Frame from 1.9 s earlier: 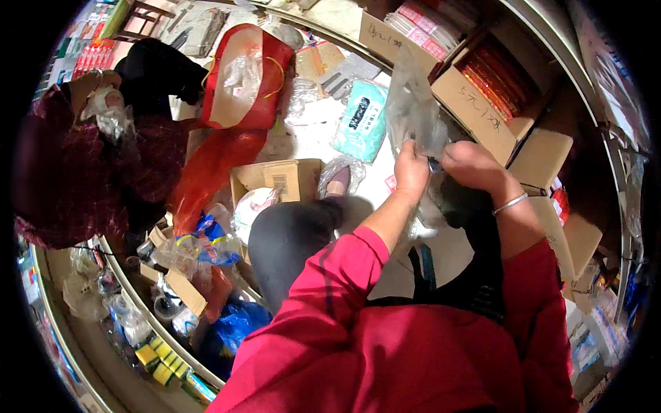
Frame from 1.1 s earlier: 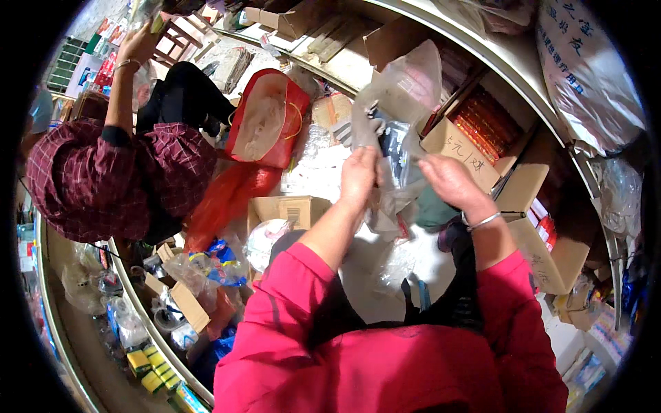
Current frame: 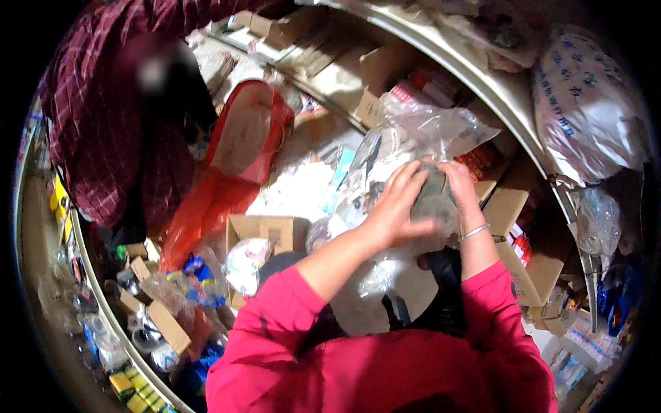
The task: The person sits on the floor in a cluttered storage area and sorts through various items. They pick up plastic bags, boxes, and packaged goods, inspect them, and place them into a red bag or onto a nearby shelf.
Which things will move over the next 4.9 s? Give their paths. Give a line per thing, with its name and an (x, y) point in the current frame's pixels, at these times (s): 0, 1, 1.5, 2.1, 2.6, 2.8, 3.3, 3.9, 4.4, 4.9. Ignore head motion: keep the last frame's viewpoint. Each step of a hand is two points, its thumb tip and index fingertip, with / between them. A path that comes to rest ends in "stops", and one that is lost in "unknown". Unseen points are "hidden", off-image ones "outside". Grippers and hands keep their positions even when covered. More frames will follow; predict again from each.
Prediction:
large clear plastic bag of dark packets: (398, 157) (442, 165) (390, 134) (397, 155) (360, 132) (309, 56) hidden outside outside outside
dark green rag: (434, 196) (448, 208) (441, 184) (471, 217) (454, 195) (444, 197) (424, 215) (429, 231) (427, 234) (420, 234)
left hand: (430, 224)/(425, 177) (377, 192)/(385, 177) (319, 140)/(321, 144) (305, 139)/(304, 133) (262, 137)/(271, 130) (217, 135)/(239, 122) outside (488, 10)/outside outside outside
right hand: (440, 165)/(426, 164) (456, 160)/(444, 157) (457, 153)/(449, 144) (466, 167)/(468, 145) (462, 152)/(451, 147) (450, 153)/(438, 146) (418, 168)/(405, 163) (412, 191)/(400, 188) (415, 191)/(401, 188) (406, 192)/(396, 190)

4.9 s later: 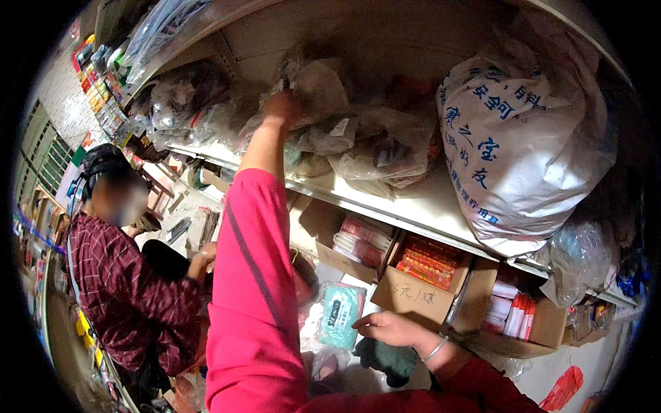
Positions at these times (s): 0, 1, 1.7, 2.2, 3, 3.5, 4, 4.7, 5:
large clear plastic bag of dark packets: (312, 88) (256, 149) stops
dark green rag: (386, 358) (387, 360) (389, 359) (387, 363) (392, 366) (391, 370) (399, 370) (405, 366) (407, 364)
crumpled plastic bag of red and dark goods: (390, 150) (398, 140) (394, 145) (385, 134) (379, 157) (383, 152) hidden hidden hidden
left hand: (315, 109)/(307, 95) (397, 180)/(387, 146) (350, 139)/(339, 118) (356, 109)/(343, 102) (434, 188)/(428, 167) (403, 153)/(398, 144) (313, 221)/(313, 212) (340, 319)/(324, 314) (339, 317)/(339, 314)
right hand: (363, 330)/(357, 328) (359, 334)/(355, 333) (360, 336)/(358, 334) (362, 337)/(359, 336) (358, 345)/(359, 344) (357, 353)/(357, 347) (374, 357)/(373, 350) (377, 359)/(387, 352) (384, 361)/(388, 351)

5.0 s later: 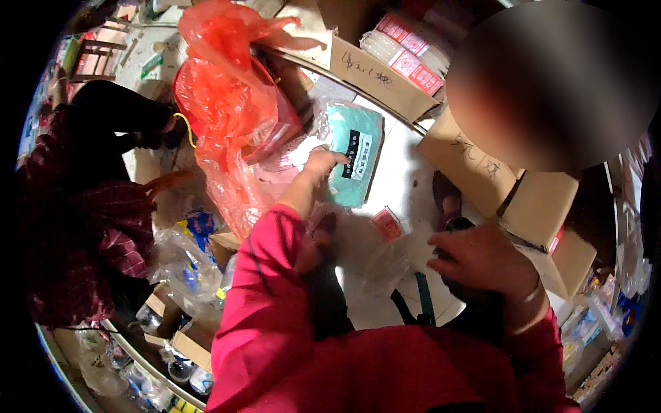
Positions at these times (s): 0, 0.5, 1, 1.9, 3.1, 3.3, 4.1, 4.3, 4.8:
dark green rag: (481, 287) (490, 286) (482, 404) outside (445, 406) (400, 393) (369, 400) outside outside
pack of teal cleaning cloths: (352, 155) hidden hidden hidden hidden hidden hidden outside outside
left hand: (348, 160)/(346, 155) (253, 348)/(253, 261) outside outside outside/(449, 388) (393, 409)/(399, 374) outside/(399, 385) outside outside/(448, 388)
right hand: (439, 265)/(444, 246) (508, 245)/(487, 222) outside/(493, 395) outside outside (542, 392)/(562, 407) outside outside outside/(541, 386)

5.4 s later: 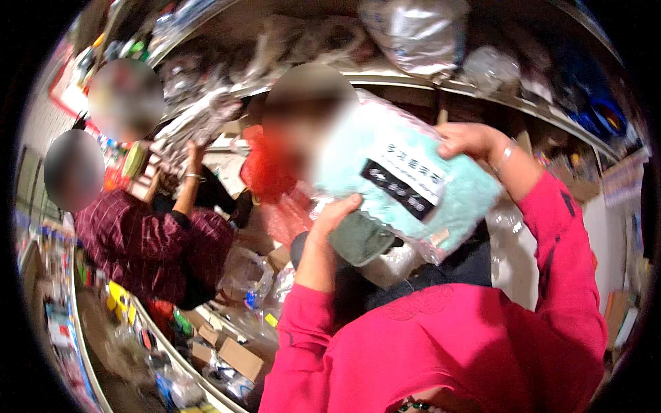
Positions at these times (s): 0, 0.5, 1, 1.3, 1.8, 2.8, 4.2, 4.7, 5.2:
dark green rag: (362, 239) (358, 216) (350, 218) (310, 213) (247, 187) (281, 224) (355, 238) (364, 216) (409, 182)
pack of teal cleaning cloths: (405, 178) (423, 165) (428, 159) (431, 148) (361, 84) (240, 152) (597, 174) (600, 166) hidden
bundle of white cloths with red edges: (198, 122) (198, 122) (198, 122) (198, 122) (198, 122) (207, 165) (391, 138) (399, 116) (445, 94)
left hand: (356, 198)/(364, 188) (340, 188)/(358, 182) (330, 198)/(346, 187) (285, 207)/(303, 192) (202, 182)/(234, 168) (257, 207)/(270, 187) (358, 184)/(379, 152) (382, 156)/(396, 134) (420, 143)/(431, 126)
right hand: (438, 152)/(412, 152) (462, 146)/(436, 137) (465, 146)/(440, 130) (458, 145)/(443, 124) (385, 84)/(373, 66) (257, 168)/(253, 165) (606, 194)/(611, 180) (611, 183)/(616, 175) unknown

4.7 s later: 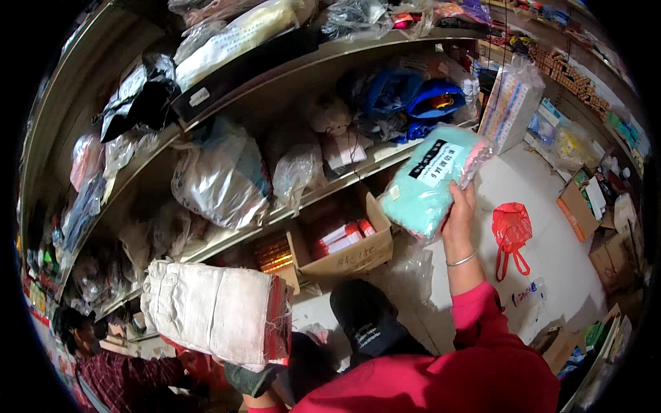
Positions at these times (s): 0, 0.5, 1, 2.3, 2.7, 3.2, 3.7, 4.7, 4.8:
dark green rag: (251, 378) (267, 337) (287, 341) (338, 125) (337, 136) (332, 216) (347, 228) (290, 310) (280, 316)
pack of teal cleaning cloths: (434, 180) (519, 117) (440, 201) (391, 130) (394, 133) (405, 125) (440, 113) (281, 147) (275, 161)
bundle of white cloths with red edges: (217, 312) (241, 269) (280, 268) (357, 88) (357, 91) (358, 99) stops
left hand: (235, 334)/(240, 305) (254, 308)/(262, 280) (269, 305)/(282, 278) (331, 97)/(335, 101) (322, 108)/(322, 109) (328, 172)/(330, 173) (350, 180)/(351, 180) (261, 273)/(266, 269) (246, 286)/(251, 282)
right hand: (455, 183)/(459, 165) (517, 142)/(530, 126) (462, 210)/(453, 190) (399, 106)/(389, 85) (401, 109)/(388, 92) (421, 106)/(419, 84) (472, 109)/(478, 86) (290, 133)/(289, 113) (292, 168)/(280, 151)

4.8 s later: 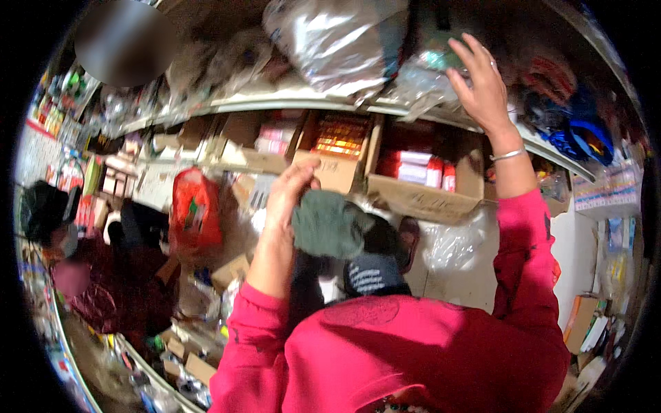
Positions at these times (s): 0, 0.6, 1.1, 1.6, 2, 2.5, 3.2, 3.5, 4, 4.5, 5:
dark green rag: (330, 224) (318, 219) (309, 210) (351, 180) (336, 192) (345, 191) (327, 197) (331, 195) (319, 192) (338, 179) (341, 180)
small packet of white patterned cloth: hidden hidden (230, 292) (230, 292) (230, 292) (240, 292) (222, 247) (161, 171) (153, 62) hidden hidden
open cardboard box with barcode: (233, 274) (233, 274) (233, 274) (233, 274) (233, 274) (233, 274) (233, 274) (236, 278) (240, 286) (244, 292) (258, 287)
left hand: (310, 168)/(318, 164) (271, 188)/(277, 188) (244, 231)/(244, 219) (273, 312)/(275, 310) (269, 304)/(269, 303) (250, 290)/(250, 291) (227, 259)/(224, 245) (161, 191)/(158, 178) (151, 79)/(162, 77) (250, 312)/(255, 312) (267, 327)/(273, 328)
right hand: (453, 72)/(453, 44) (340, 244)/(326, 167) (313, 215)/(312, 180) (366, 165)/(340, 165) (347, 175)/(328, 178) (353, 174)/(340, 176) (340, 180)/(326, 181) (344, 180)/(331, 180) (335, 176)/(321, 177) (346, 164)/(336, 167) (345, 164)/(338, 167)

